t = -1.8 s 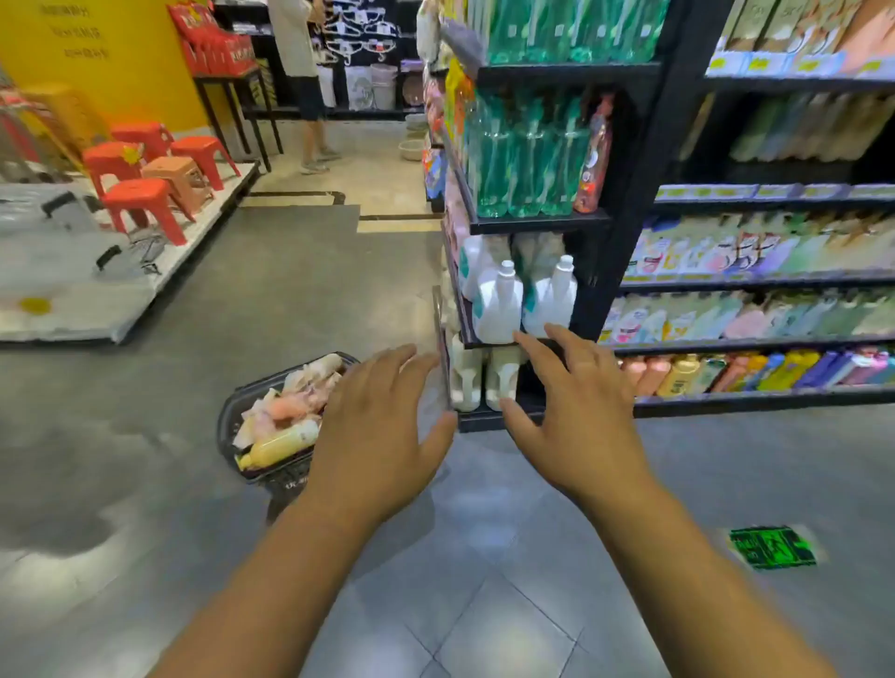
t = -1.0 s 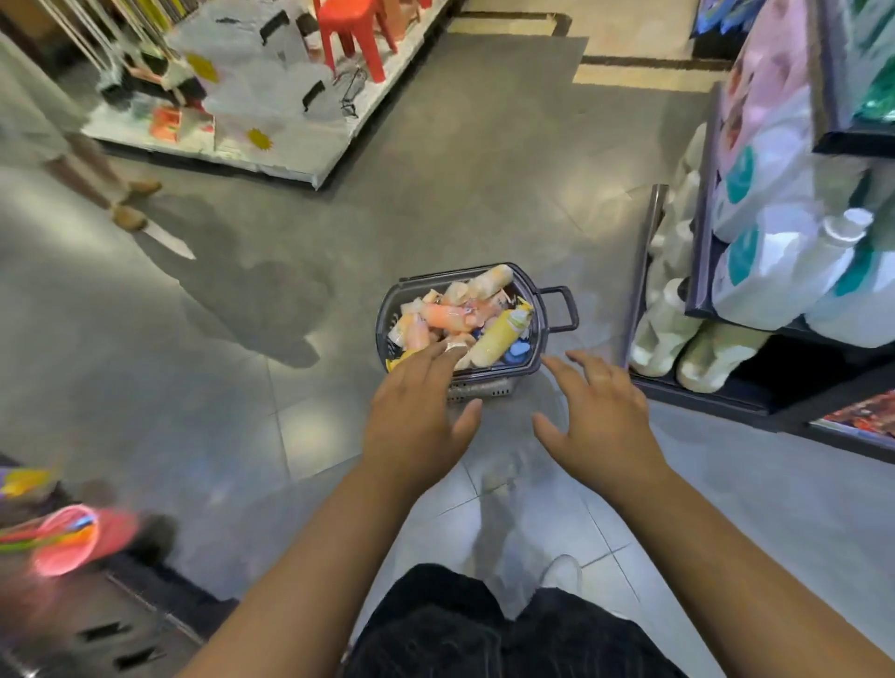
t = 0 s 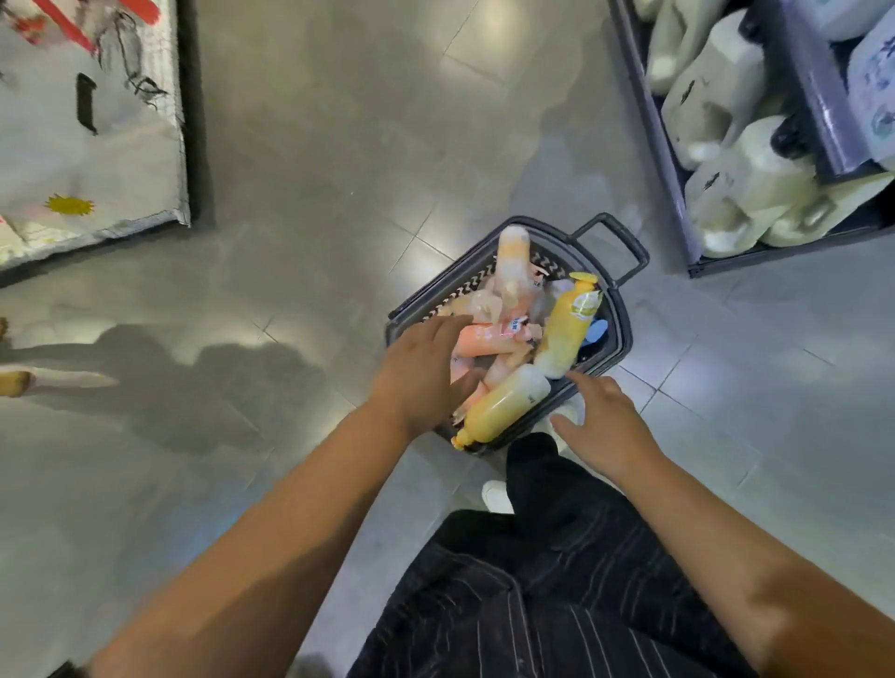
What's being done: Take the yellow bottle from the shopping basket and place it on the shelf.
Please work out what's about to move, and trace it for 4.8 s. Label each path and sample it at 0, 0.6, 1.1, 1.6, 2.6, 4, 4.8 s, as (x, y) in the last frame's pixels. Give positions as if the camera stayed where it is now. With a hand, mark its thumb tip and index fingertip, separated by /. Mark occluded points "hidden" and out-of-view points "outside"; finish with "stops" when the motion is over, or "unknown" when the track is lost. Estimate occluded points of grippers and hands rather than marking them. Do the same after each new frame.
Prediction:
black shopping basket: (509, 333) (513, 326) (520, 338) (516, 332) (522, 338) outside outside
yellow pump bottle: (503, 405) (503, 405) (500, 405) (502, 404) (517, 416) outside outside
left hand: (478, 365)/(466, 314) (451, 296)/(447, 260) (450, 312)/(456, 275) (463, 305)/(469, 275) (468, 306)/(475, 285) outside outside
right hand: (554, 409)/(568, 366) (529, 372)/(561, 362) (529, 369)/(570, 366) (532, 366)/(566, 361) (544, 377)/(588, 368) outside unknown

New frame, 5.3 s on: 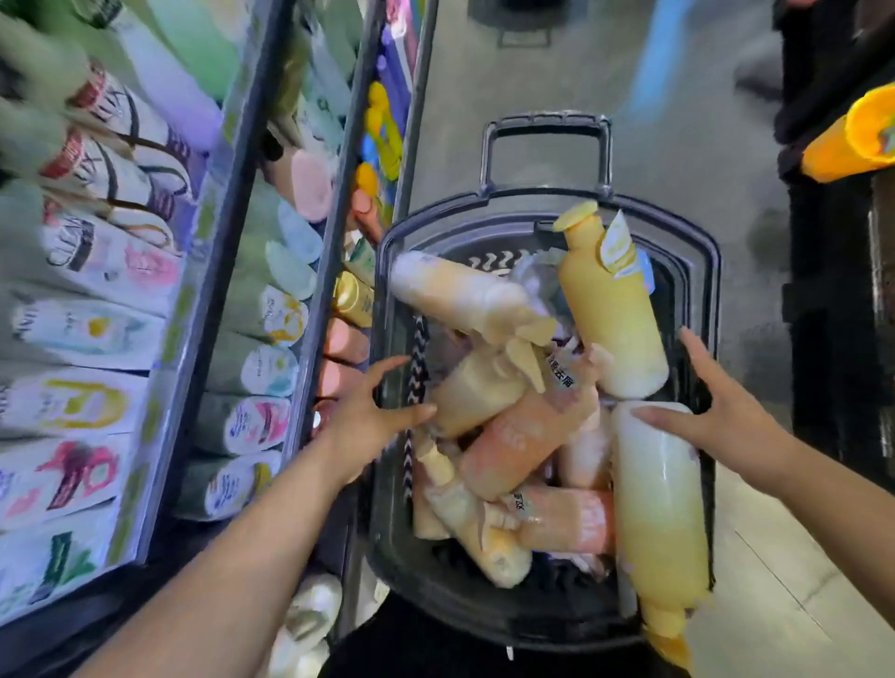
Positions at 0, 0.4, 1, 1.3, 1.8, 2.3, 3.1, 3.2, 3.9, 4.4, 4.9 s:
black shopping basket: (543, 412) (493, 364) (478, 363) (473, 360) stops
yellow pump bottle: (660, 514) (561, 401) (535, 405) (533, 402) (538, 414) (511, 393) (480, 436) (479, 434) (473, 429) (462, 425) (482, 444)
yellow pump bottle: (613, 310) (613, 310) (613, 310) (613, 310) (613, 310) (613, 310) (613, 310) (613, 310) (502, 308) (543, 309) (678, 284)
left hand: (434, 401)/(411, 354) (420, 358)/(404, 339) (419, 381)/(391, 359) (459, 397)/(428, 380) (524, 437)/(494, 426) (513, 439)/(506, 437) (463, 412)/(444, 427) (467, 409)/(444, 419) (468, 412)/(444, 414) (455, 407)/(439, 399) (481, 417)/(400, 363)
right hand: (632, 401)/(676, 318) (542, 342)/(565, 294) (518, 365)/(543, 328) (522, 379)/(540, 344) (507, 376)/(539, 357) (521, 367)/(532, 350) (525, 391)/(525, 389) (521, 363)/(526, 358) (488, 335)/(506, 292) (533, 337)/(542, 287) (663, 340)/(669, 211)

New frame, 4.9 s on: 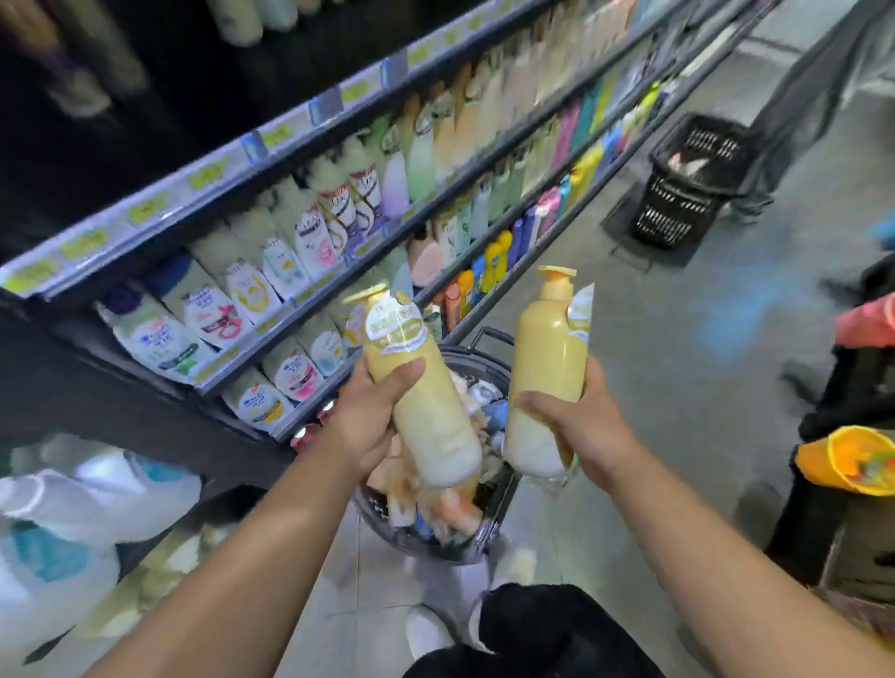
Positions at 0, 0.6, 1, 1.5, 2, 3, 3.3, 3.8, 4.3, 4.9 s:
yellow pump bottle: (421, 394) (640, 289) (795, 161) (687, 49) outside outside outside outside outside outside
yellow pump bottle: (545, 380) (738, 273) (849, 152) (753, 45) outside outside outside outside outside outside
left hand: (426, 367)/(410, 346) (611, 263)/(550, 231) (739, 148)/(652, 140) (652, 45)/(602, 49) outside outside outside outside outside outside
right hand: (523, 396)/(561, 350) (692, 291)/(728, 224) (803, 177)/(804, 130) (718, 65)/(721, 34) outside outside outside outside outside outside

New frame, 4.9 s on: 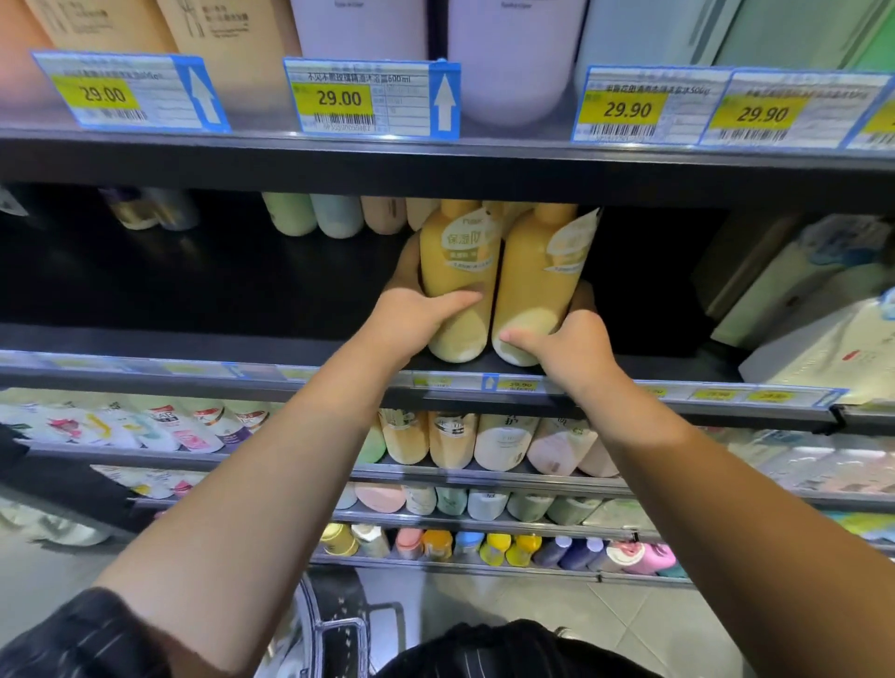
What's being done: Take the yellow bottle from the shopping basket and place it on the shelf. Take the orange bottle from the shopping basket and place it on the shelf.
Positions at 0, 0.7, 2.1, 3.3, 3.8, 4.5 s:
yellow pump bottle: (460, 280) (474, 266) (484, 206) (489, 223) (489, 223) hidden
yellow pump bottle: (538, 284) (546, 271) (543, 203) (545, 222) (545, 222) hidden
left hand: (482, 295)/(455, 284) (499, 315)/(440, 252) (494, 256)/(453, 221) (492, 331)/(459, 303) (425, 540)/(384, 472) outside
right hand: (500, 330)/(537, 332) (520, 323)/(550, 324) (513, 250)/(563, 220) (532, 333)/(568, 323) (465, 518)/(477, 437) outside

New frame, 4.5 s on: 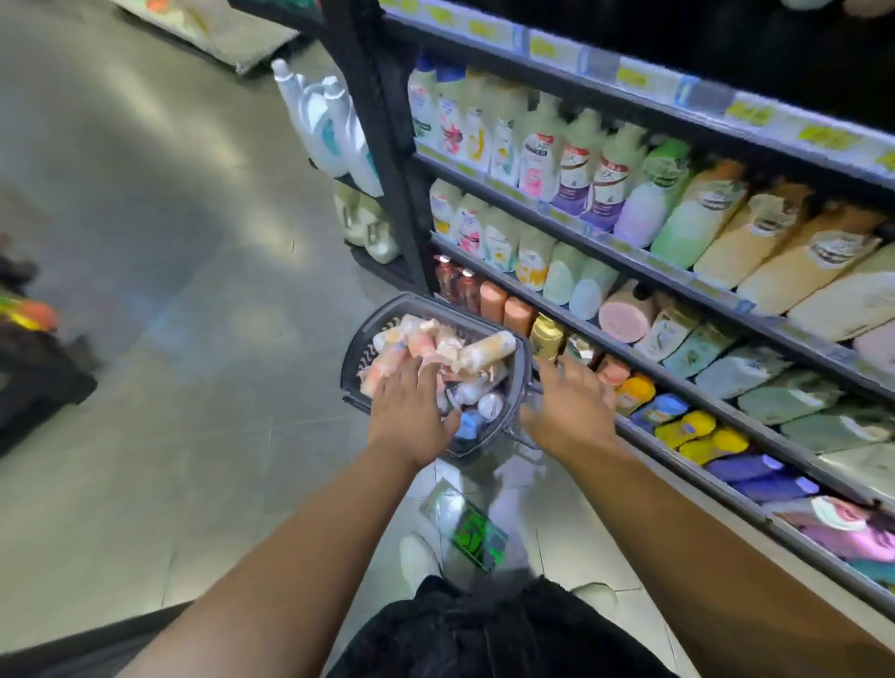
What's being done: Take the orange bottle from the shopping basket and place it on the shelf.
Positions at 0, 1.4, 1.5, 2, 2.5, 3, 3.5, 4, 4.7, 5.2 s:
pale orange pump bottle: (485, 351) (485, 351) (485, 351) (488, 350) (481, 354) (457, 374) (426, 365) (389, 351) (391, 347) (393, 337)
pale orange pump bottle: (449, 350) (449, 350) (449, 350) (449, 350) (449, 350) (449, 350) (449, 350) (451, 347) (441, 333) (438, 341)
left hand: (458, 407)/(429, 362) (418, 353)/(407, 332) (416, 354)/(410, 332) (408, 350)/(410, 331) (431, 352)/(438, 329) (430, 376)/(455, 349) (413, 369)/(407, 356) (388, 352)/(380, 352) (393, 345)/(385, 347) (399, 333)/(391, 334)
right hand: (523, 395)/(542, 347) (442, 355)/(462, 350) (442, 357)/(459, 353) (460, 356)/(467, 355) (475, 344)/(483, 349) (464, 349)/(472, 344) (458, 329)/(454, 331) (435, 356)/(462, 340) (417, 325)/(441, 314) (424, 343)/(432, 319)

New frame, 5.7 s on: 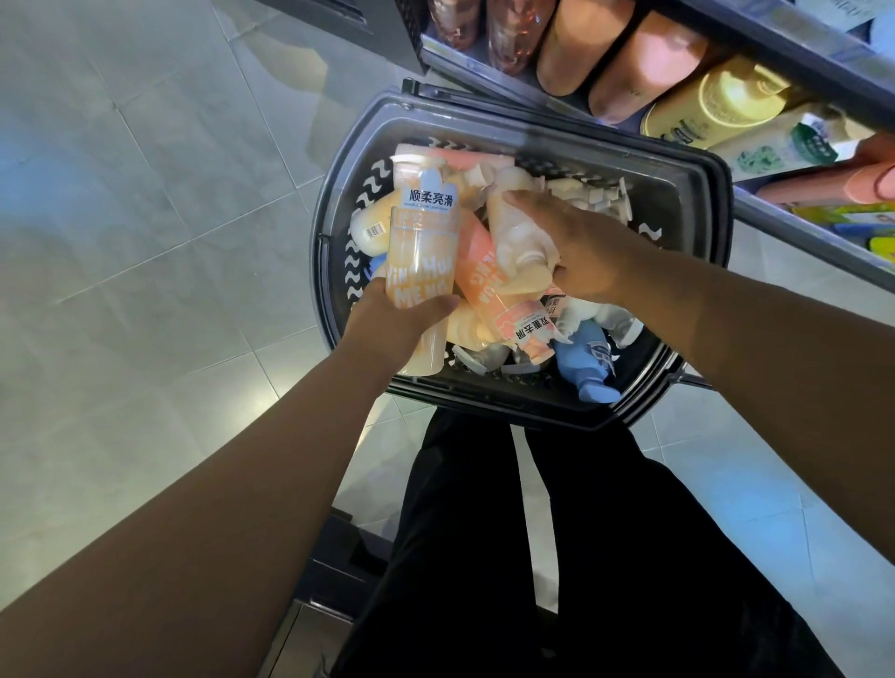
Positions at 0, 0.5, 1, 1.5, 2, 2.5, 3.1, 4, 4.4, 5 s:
pale orange pump bottle: (422, 263) (430, 262) (480, 236) (626, 264) hidden hidden hidden hidden hidden hidden
pale orange pump bottle: (519, 231) (529, 197) (615, 238) (757, 339) hidden hidden hidden hidden hidden hidden
left hand: (454, 290)/(422, 279) (464, 289)/(432, 278) (513, 280)/(493, 271) (708, 322)/(640, 292) unknown
right hand: (550, 275)/(508, 193) (507, 234)/(531, 169) (630, 199)/(634, 180) (880, 204)/(774, 213) unknown

